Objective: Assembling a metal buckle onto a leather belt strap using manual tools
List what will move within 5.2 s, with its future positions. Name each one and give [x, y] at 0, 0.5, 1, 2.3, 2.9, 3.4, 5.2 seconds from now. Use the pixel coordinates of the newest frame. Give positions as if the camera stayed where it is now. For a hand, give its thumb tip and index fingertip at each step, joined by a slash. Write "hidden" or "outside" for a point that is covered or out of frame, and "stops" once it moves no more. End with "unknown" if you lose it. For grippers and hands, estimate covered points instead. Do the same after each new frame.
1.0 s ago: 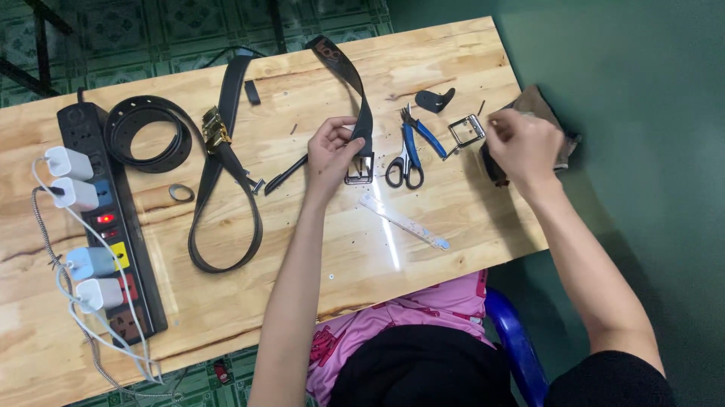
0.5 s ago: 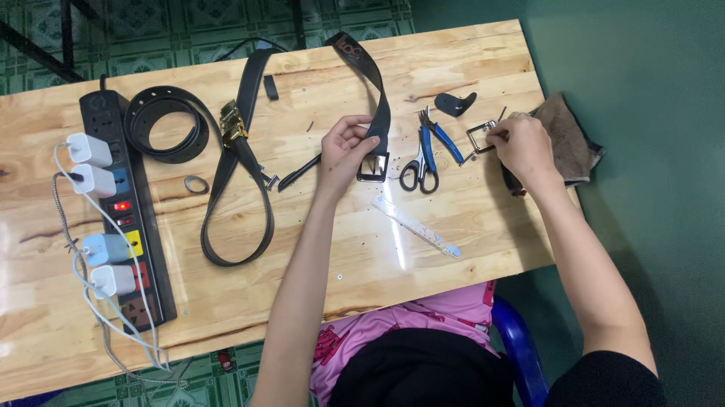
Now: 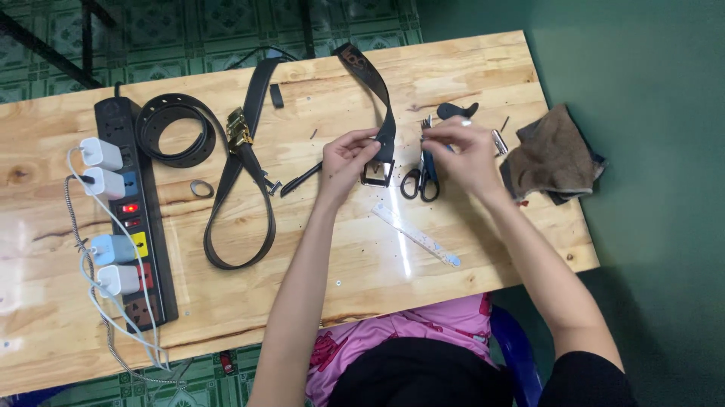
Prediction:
black leather belt with orange lettering and square buckle: [387, 124] [389, 110] [391, 106] [388, 109] [388, 109] [388, 109] [295, 278]
left hand: [380, 144]/[376, 130] [386, 144]/[382, 130] [391, 145]/[385, 132] [389, 147]/[387, 136] [391, 148]/[388, 137] [391, 149]/[388, 138] [236, 381]/[228, 377]
right hand: [421, 142]/[425, 128] [394, 137]/[394, 133] [402, 141]/[397, 136] [396, 144]/[397, 141] [397, 144]/[397, 143] [401, 145]/[395, 144] [477, 208]/[480, 209]

